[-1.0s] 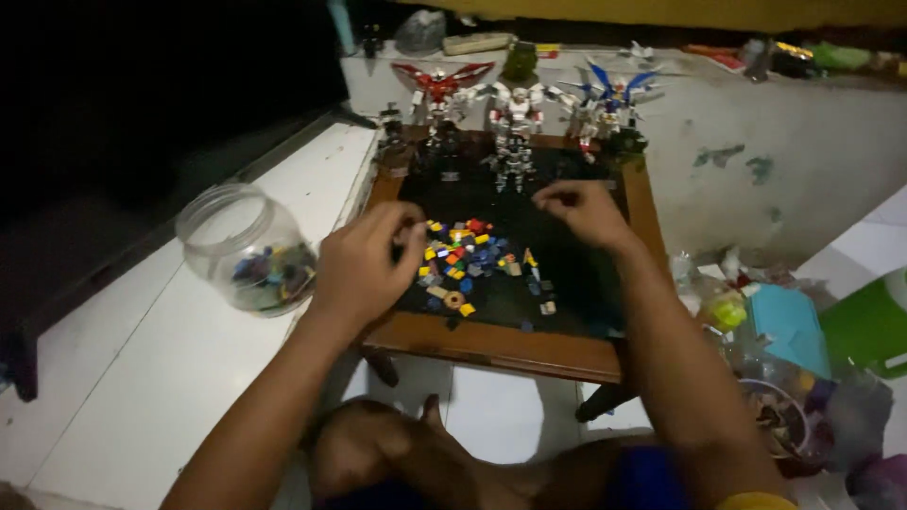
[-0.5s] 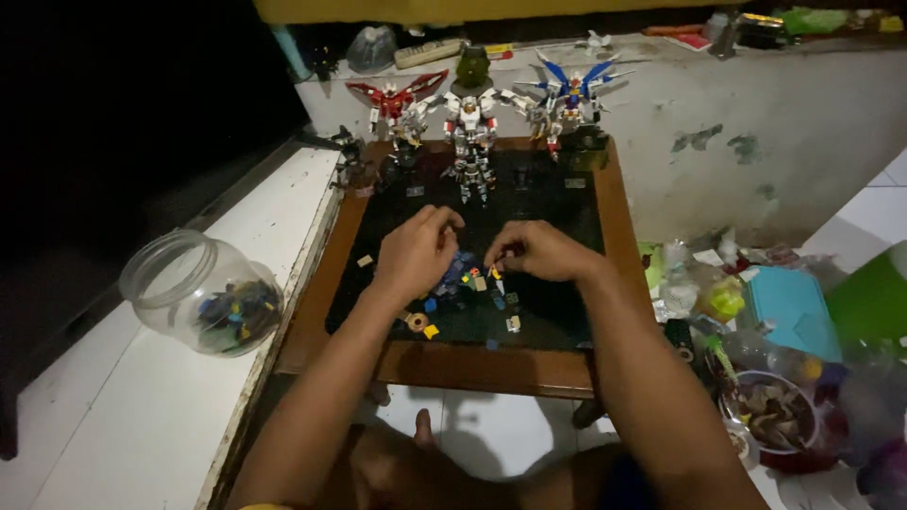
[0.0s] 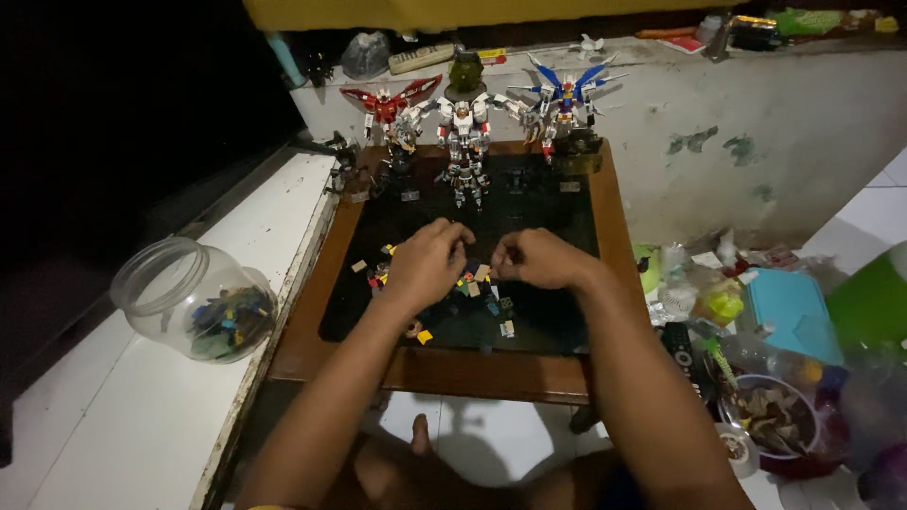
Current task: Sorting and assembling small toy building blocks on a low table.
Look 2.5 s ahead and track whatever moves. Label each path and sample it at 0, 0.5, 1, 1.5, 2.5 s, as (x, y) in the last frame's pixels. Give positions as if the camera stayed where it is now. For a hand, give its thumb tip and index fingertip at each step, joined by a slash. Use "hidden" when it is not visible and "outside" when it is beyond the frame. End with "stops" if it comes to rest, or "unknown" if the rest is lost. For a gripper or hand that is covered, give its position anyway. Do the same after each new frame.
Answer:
tan flat building plate: (482, 272) (480, 276) (478, 255) (457, 219) (134, 263)
small yellow building block: (490, 269) (488, 261) (486, 254) (484, 220) (504, 208)
left hand: (460, 246)/(465, 239) (471, 280)/(481, 258) (473, 267)/(475, 256) (445, 226)/(452, 214) (134, 278)/(137, 274)
right hand: (503, 270)/(495, 265) (487, 284)/(496, 272) (499, 253)/(492, 253) (492, 225)/(479, 217) (494, 215)/(495, 206)

